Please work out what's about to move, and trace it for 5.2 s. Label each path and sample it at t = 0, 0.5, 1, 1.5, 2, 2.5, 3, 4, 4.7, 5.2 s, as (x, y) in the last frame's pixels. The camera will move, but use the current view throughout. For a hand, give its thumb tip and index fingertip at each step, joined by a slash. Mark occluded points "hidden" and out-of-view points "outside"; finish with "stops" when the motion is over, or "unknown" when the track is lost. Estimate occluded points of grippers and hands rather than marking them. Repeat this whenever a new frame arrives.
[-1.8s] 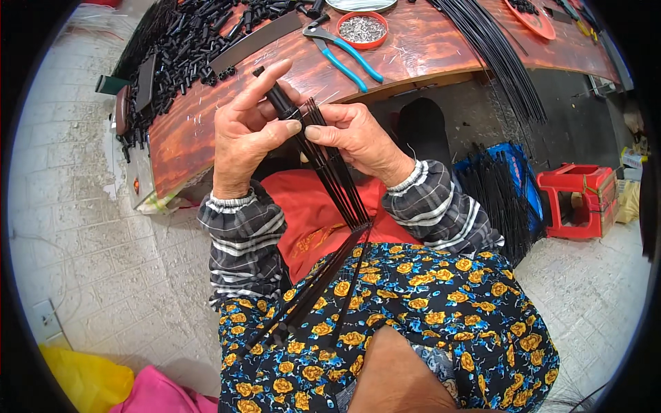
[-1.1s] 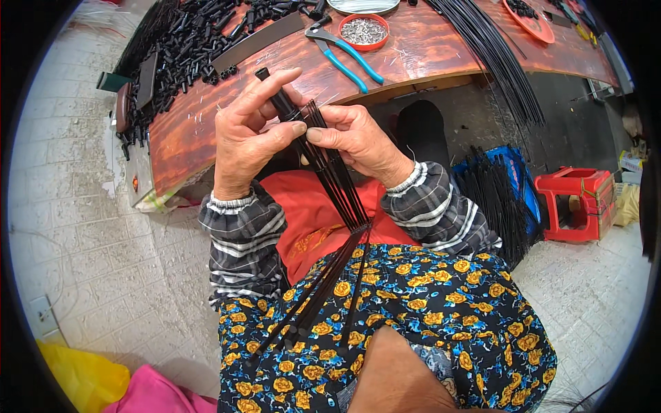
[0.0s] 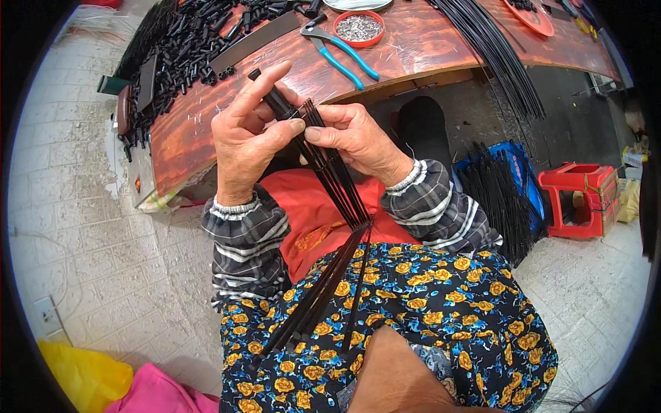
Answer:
left hand: (297, 122)/(287, 66) (298, 120)/(290, 68) (301, 118)/(289, 61) (289, 130)/(289, 58) (284, 126)/(297, 61) (281, 125)/(297, 63) (281, 125)/(295, 63) (284, 121)/(291, 65) (285, 126)/(283, 69) (292, 121)/(284, 66)
right hand: (310, 134)/(292, 123) (310, 134)/(290, 121) (313, 131)/(294, 120) (315, 128)/(296, 120) (318, 125)/(300, 118) (317, 123)/(302, 119) (313, 124)/(298, 119) (304, 133)/(291, 119) (297, 138)/(290, 130) (299, 136)/(290, 121)

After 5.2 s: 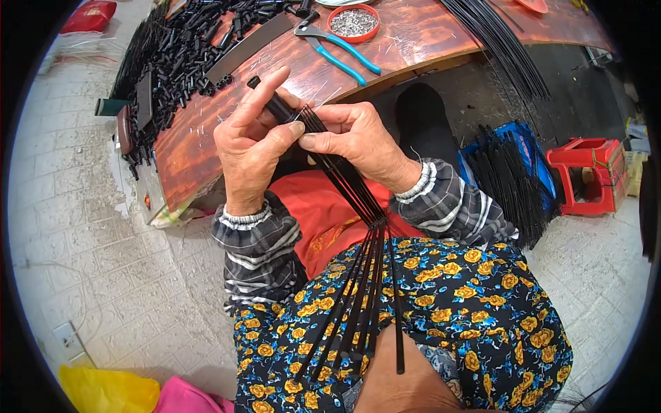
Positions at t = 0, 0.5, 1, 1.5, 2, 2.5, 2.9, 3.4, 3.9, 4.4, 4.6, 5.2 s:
black umbrella rib assembly: (329, 164) (331, 163) (330, 165) (328, 163) (328, 161) (326, 165) (315, 166) (318, 170) (317, 168) stops
left hand: (297, 126)/(282, 71) (299, 128)/(228, 60) (294, 127)/(276, 91) (286, 121)/(281, 96) (282, 124)/(277, 102) (272, 128)/(276, 109) (263, 128)/(262, 106) (261, 139)/(253, 107) (266, 133)/(247, 103) (263, 133)/(247, 104) (263, 129)/(248, 100) (262, 130)/(252, 101)
right hand: (306, 141)/(295, 126) (310, 136)/(314, 143) (306, 136)/(332, 152) (304, 133)/(336, 147) (304, 132)/(334, 142) (300, 138)/(328, 146) (291, 142)/(311, 149) (296, 142)/(327, 152) (299, 136)/(313, 151) (296, 132)/(315, 153) (298, 131)/(314, 151) (296, 137)/(323, 145)

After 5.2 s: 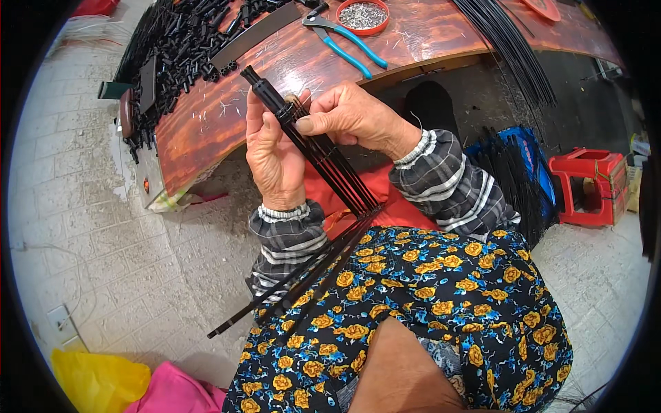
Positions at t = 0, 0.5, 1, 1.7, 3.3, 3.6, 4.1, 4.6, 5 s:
black umbrella rib assembly: (318, 154) (318, 155) (316, 151) (322, 151) (319, 140) (316, 143) (315, 140) (312, 137) (311, 136)
left hand: (264, 117)/(256, 88) (265, 122)/(257, 90) (259, 114)/(266, 95) (263, 112)/(273, 94) (274, 90)/(275, 84) (263, 94)/(268, 89) (263, 86)/(277, 82) (263, 88)/(272, 80) (265, 85)/(280, 78)
right hand: (298, 126)/(325, 136) (296, 128)/(320, 138) (293, 124)/(294, 123) (298, 122)/(280, 99) (300, 107)/(309, 118) (293, 110)/(305, 123) (291, 104)/(299, 114) (293, 99)/(297, 112) (292, 104)/(307, 117)

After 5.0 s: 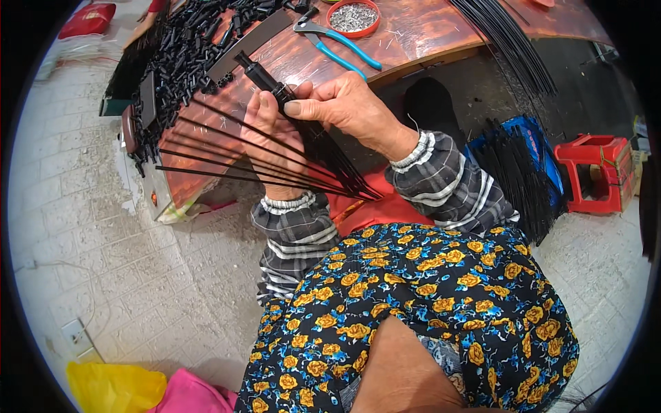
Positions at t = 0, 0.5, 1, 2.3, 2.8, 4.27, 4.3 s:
black umbrella rib assembly: (312, 142) (316, 139) (321, 131) (312, 133) (310, 134) (299, 135) (298, 135)
left hand: (262, 96)/(277, 87) (262, 90)/(273, 84) (248, 95)/(279, 75) (264, 81)/(267, 74) (258, 83)/(266, 75) (256, 82)/(261, 80) (253, 81)/(258, 78)
right hand: (291, 113)/(307, 124) (290, 104)/(300, 109) (296, 96)/(304, 106) (286, 105)/(299, 110) (285, 108)/(301, 111) (274, 106)/(300, 115) (274, 106)/(299, 114)

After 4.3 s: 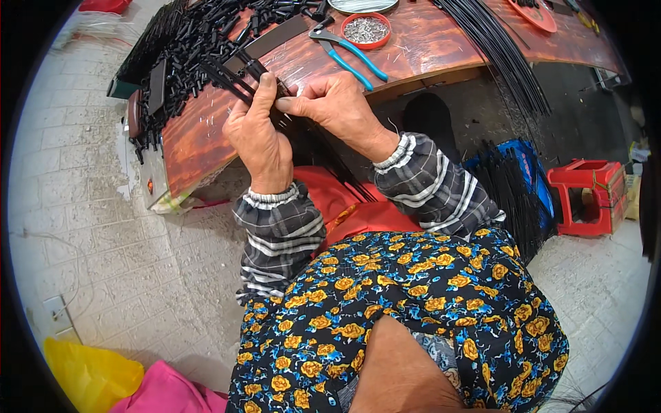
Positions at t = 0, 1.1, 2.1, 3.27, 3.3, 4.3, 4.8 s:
black umbrella rib assembly: (303, 135) (296, 137) (286, 138) (287, 141) (287, 141) (285, 144) (279, 140)
left hand: (266, 78)/(270, 77) (247, 94)/(262, 88) (234, 105)/(258, 91) (237, 111)/(267, 82) (237, 111)/(266, 82) (234, 115)/(266, 90) (232, 119)/(267, 92)
right hand: (282, 105)/(305, 115) (273, 113)/(279, 109) (272, 114)/(280, 106) (278, 121)/(278, 109) (279, 122)/(278, 109) (272, 119)/(281, 92) (272, 117)/(276, 100)

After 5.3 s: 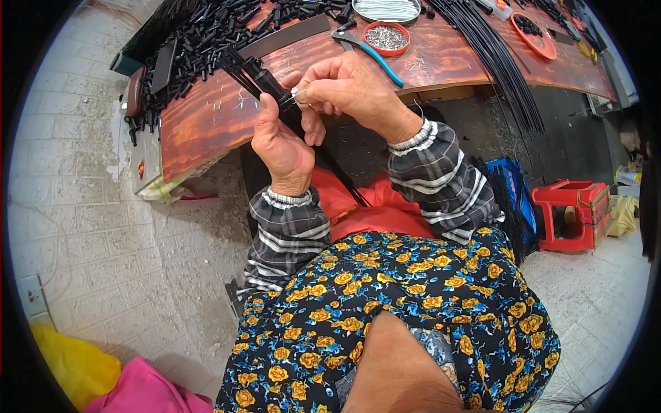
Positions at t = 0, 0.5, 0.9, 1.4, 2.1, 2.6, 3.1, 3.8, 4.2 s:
black umbrella rib assembly: (297, 128) (298, 125) (298, 124) (300, 124) (297, 125) (277, 143) (274, 144) (287, 137) (292, 133)
blue-handled pliers: (367, 53) (367, 53) (367, 53) (367, 53) (367, 53) (362, 51) (346, 71) (334, 102) (332, 105)
left hand: (256, 94)/(298, 77) (255, 94)/(293, 76) (256, 93)/(291, 74) (252, 95)/(294, 84) (258, 94)/(298, 79) (229, 117)/(271, 93) (216, 122)/(268, 95) (232, 105)/(289, 89) (246, 100)/(302, 86)
right hand: (298, 95)/(307, 102) (306, 96)/(310, 86) (302, 105)/(307, 99) (297, 105)/(299, 101) (307, 101)/(300, 100) (350, 78)/(361, 63) (364, 109)/(362, 67) (369, 125)/(341, 88) (369, 118)/(333, 78)

